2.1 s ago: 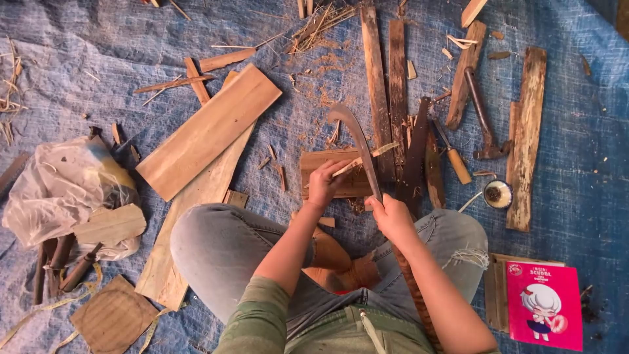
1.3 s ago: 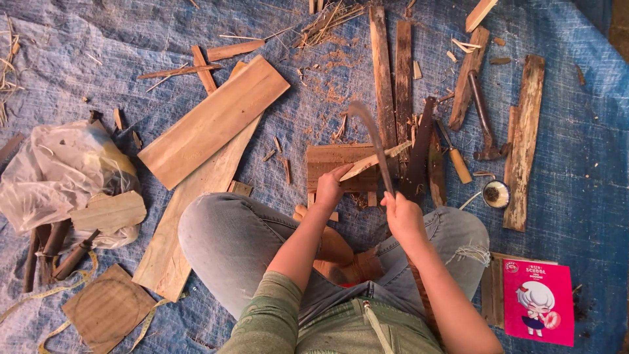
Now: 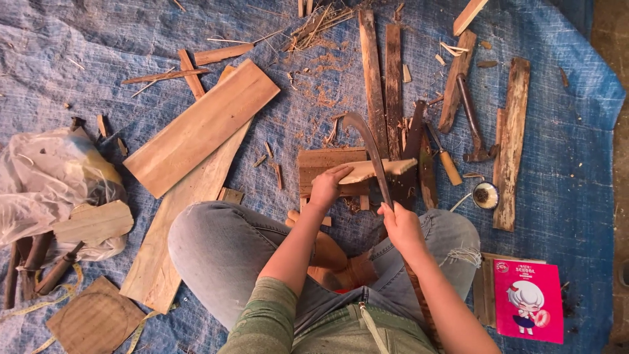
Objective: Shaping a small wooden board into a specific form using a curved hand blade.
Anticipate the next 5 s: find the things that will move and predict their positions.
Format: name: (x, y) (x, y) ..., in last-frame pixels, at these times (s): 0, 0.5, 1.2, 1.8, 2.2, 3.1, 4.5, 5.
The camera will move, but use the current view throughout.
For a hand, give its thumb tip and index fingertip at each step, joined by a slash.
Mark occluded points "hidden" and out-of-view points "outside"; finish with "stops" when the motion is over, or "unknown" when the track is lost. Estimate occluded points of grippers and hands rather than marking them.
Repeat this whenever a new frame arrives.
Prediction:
curved billhook blade with long handle: (387, 200) (382, 191) (388, 185) (388, 191) (386, 189) (390, 189) (378, 187) (368, 184)
paddle-shaped wooden board: (368, 171) (367, 166) (369, 163) (370, 165) (367, 163) (330, 168) (330, 157) (324, 156)
left hand: (339, 180)/(353, 169) (341, 181)/(356, 167) (343, 181)/(355, 165) (340, 180)/(353, 167) (339, 182)/(352, 168) (334, 164)/(339, 158) (322, 151)/(321, 155) (319, 152)/(318, 156)
right hand: (387, 206)/(381, 215) (381, 195)/(376, 207) (381, 191)/(380, 205) (386, 196)/(382, 209) (385, 194)/(381, 207) (399, 196)/(394, 207) (374, 190)/(373, 202) (366, 186)/(370, 193)

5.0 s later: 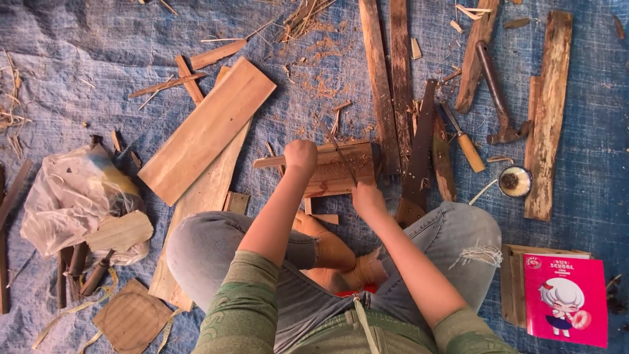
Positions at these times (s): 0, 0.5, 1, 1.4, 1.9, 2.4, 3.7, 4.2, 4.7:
curved billhook blade with long handle: (357, 184) (355, 186) (356, 186) (386, 210) (379, 218) (383, 221) (368, 217) (378, 221) (380, 205)
paddle-shaped wooden board: (313, 155) (309, 158) (308, 156) (349, 171) (347, 174) (345, 172) (346, 174) (343, 176) (336, 181)
left hand: (307, 152)/(307, 156) (305, 150)/(305, 154) (302, 148)/(302, 152) (337, 187)/(339, 178) (334, 187)/(339, 176) (332, 189)/(337, 175) (331, 191)/(336, 176) (323, 186)/(334, 171) (324, 184)/(329, 190)
right hand: (354, 186)/(360, 193) (353, 187)/(358, 198) (350, 191)/(352, 200) (381, 217)/(375, 227) (375, 227)/(373, 235) (380, 231)/(376, 238) (364, 227)/(362, 235) (374, 230)/(371, 237) (379, 212)/(381, 216)

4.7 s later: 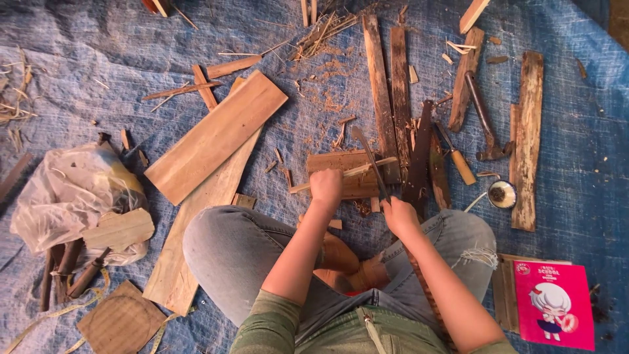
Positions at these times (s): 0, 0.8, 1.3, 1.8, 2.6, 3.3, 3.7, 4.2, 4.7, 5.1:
curved billhook blade with long handle: (385, 196) (381, 188) (379, 190) (381, 189) (383, 186) (387, 191) (383, 194) (414, 202) (424, 210) (404, 210)
paddle-shaped wooden board: (344, 175) (339, 176) (341, 174) (341, 174) (341, 170) (342, 173) (340, 175) (351, 167) (373, 163) (375, 165)
left hand: (333, 178)/(337, 184) (330, 176)/(332, 180) (330, 175)/(332, 178) (330, 173)/(331, 178) (334, 170)/(335, 173) (335, 174)/(336, 178) (340, 176)/(342, 178) (340, 174)/(350, 167) (359, 174)/(374, 161) (360, 178)/(370, 163)
right hand: (385, 201)/(386, 207) (381, 192)/(380, 199) (377, 193)/(381, 195) (380, 192)/(382, 198) (383, 191)/(385, 197) (384, 195)/(388, 201) (384, 202)/(388, 199) (406, 221)/(406, 217) (414, 228)/(414, 222) (397, 229)/(399, 225)

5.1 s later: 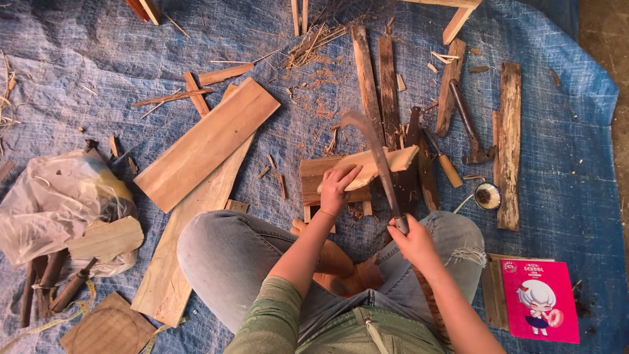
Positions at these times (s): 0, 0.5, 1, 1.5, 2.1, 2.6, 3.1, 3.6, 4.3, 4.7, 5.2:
curved billhook blade with long handle: (396, 211) (393, 208) (392, 206) (392, 207) (400, 212) (402, 215) (412, 203) (395, 209) (381, 195) (376, 196) (381, 196)
paddle-shaped wooden board: (368, 168) (367, 171) (366, 174) (367, 173) (371, 174) (374, 174) (372, 172) (370, 171) (331, 171) stops
left hand: (353, 181)/(362, 166) (340, 187)/(350, 176) (342, 188)/(352, 175) (344, 189)/(353, 175) (347, 187)/(355, 176) (346, 183)/(354, 174) (345, 183)/(353, 174) (343, 182)/(351, 174) (322, 167)/(323, 170) (316, 165)/(319, 170) (322, 164)/(324, 169)
right hand: (391, 230)/(392, 227) (387, 226)/(390, 221) (388, 224)/(391, 220) (389, 225)/(390, 221) (394, 231)/(396, 226) (397, 236)/(396, 231) (402, 220)/(403, 218) (397, 221)/(404, 213) (379, 196)/(377, 205) (378, 197)/(380, 204) (380, 196)/(385, 201)

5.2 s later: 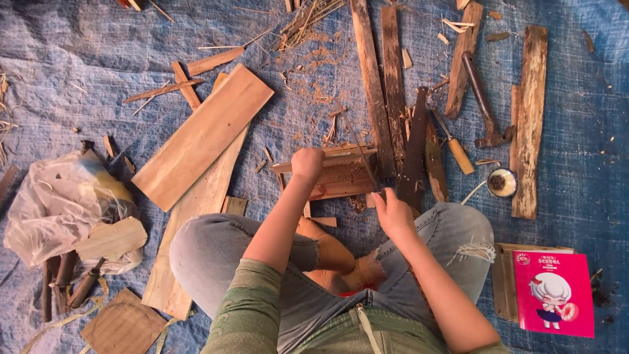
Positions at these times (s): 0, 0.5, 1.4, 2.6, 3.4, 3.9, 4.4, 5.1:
curved billhook blade with long handle: (378, 191) (376, 191) (402, 241) stops
paddle-shaped wooden board: (324, 160) (324, 157) (354, 166) (384, 192) (373, 180) (375, 174) stops
left hand: (317, 158)/(318, 163) (319, 154)/(321, 158) (344, 188)/(359, 176) (348, 198)/(348, 194) (337, 192)/(342, 190) (316, 187)/(344, 187) stops
right hand: (376, 194)/(382, 197) (370, 196)/(381, 200) (369, 185)/(378, 168) (404, 194)/(426, 169) (423, 187)/(409, 182) (408, 189)/(409, 179) (435, 186)/(409, 174) (428, 185)/(406, 175)

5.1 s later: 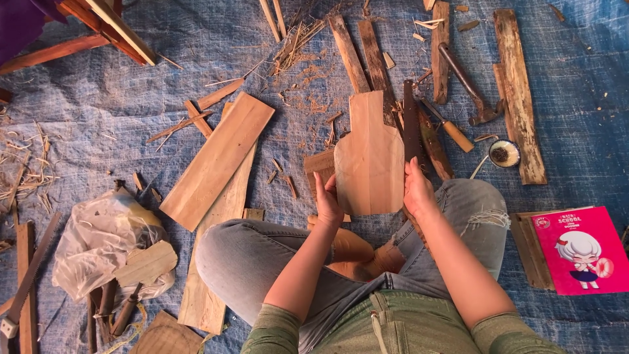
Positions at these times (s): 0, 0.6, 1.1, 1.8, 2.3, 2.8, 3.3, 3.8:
paddle-shaped wooden board: (370, 157) (368, 158) (368, 158) (367, 158) (368, 159) (369, 160) (361, 175) (353, 178)
left hand: (311, 175)/(341, 170) (311, 174)/(341, 170) (310, 174)/(340, 170) (311, 175)/(340, 172) (311, 175)/(340, 172) (313, 176)/(341, 172) (301, 159)/(333, 158) (292, 160)/(325, 156)
right hand: (419, 158)/(399, 157) (415, 160)/(400, 158) (411, 159)/(397, 159) (402, 162)/(394, 162) (402, 163)/(394, 163) (404, 164)/(397, 164) (394, 173)/(390, 173) (394, 173)/(382, 176)

